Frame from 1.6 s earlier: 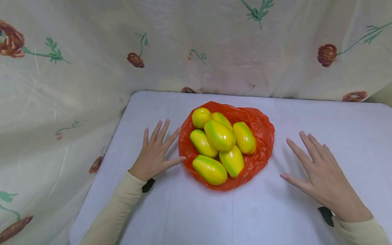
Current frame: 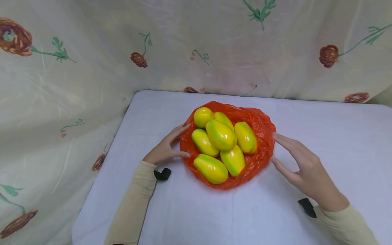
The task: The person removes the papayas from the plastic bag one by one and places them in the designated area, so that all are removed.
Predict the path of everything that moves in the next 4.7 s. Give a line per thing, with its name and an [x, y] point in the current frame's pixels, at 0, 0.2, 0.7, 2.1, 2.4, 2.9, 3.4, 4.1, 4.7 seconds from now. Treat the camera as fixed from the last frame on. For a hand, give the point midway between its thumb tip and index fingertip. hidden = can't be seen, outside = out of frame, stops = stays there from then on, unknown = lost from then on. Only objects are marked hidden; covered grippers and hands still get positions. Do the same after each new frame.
yellow-green papaya: [221, 135] [221, 135] [221, 135] [221, 135] [221, 135] [224, 135] [235, 135] [259, 142] [282, 144]
right hand: [269, 147] [263, 147] [245, 142] [218, 134] [218, 134] [221, 132] [232, 132] [257, 139] [278, 140]

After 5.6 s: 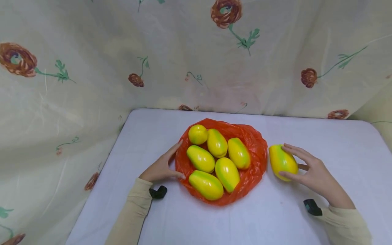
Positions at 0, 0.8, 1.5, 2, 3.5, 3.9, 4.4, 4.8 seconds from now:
right hand: [278, 156] [276, 158] [278, 158] [280, 155] [240, 149] [235, 149] stops

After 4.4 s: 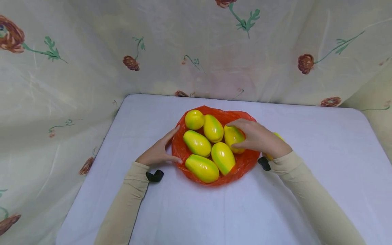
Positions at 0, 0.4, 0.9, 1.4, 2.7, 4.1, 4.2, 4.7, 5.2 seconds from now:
yellow-green papaya: [235, 139] [234, 138] [233, 138] [234, 137] [236, 135] [259, 135] [261, 135] [279, 135] [293, 134]
right hand: [231, 137] [231, 137] [229, 137] [229, 138] [232, 135] [256, 135] [258, 135] [275, 134] [289, 133]

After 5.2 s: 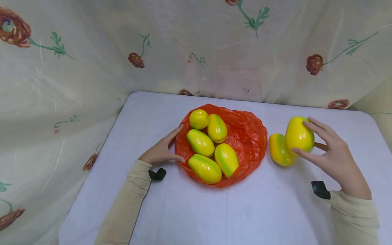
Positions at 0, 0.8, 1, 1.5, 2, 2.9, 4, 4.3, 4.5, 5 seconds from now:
right hand: [295, 135] [305, 128] [304, 129] [302, 130] [301, 131] [304, 131] [304, 132] [313, 128] [315, 126] [302, 125]

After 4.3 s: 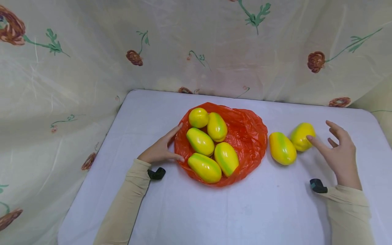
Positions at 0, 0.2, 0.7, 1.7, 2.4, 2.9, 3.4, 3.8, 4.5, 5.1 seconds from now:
right hand: [314, 127] [316, 125] [303, 124] [259, 140] [239, 149] [230, 152] [225, 153] [224, 154] stops

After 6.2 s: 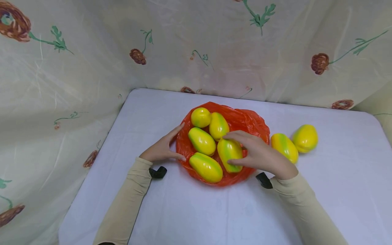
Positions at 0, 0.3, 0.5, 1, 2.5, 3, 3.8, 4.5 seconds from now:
yellow-green papaya: [230, 155] [232, 153] [234, 152] [241, 150] [290, 155] [304, 159] [313, 168] [309, 171]
right hand: [227, 149] [230, 147] [233, 145] [240, 144] [288, 147] [302, 149] [307, 157] [301, 160]

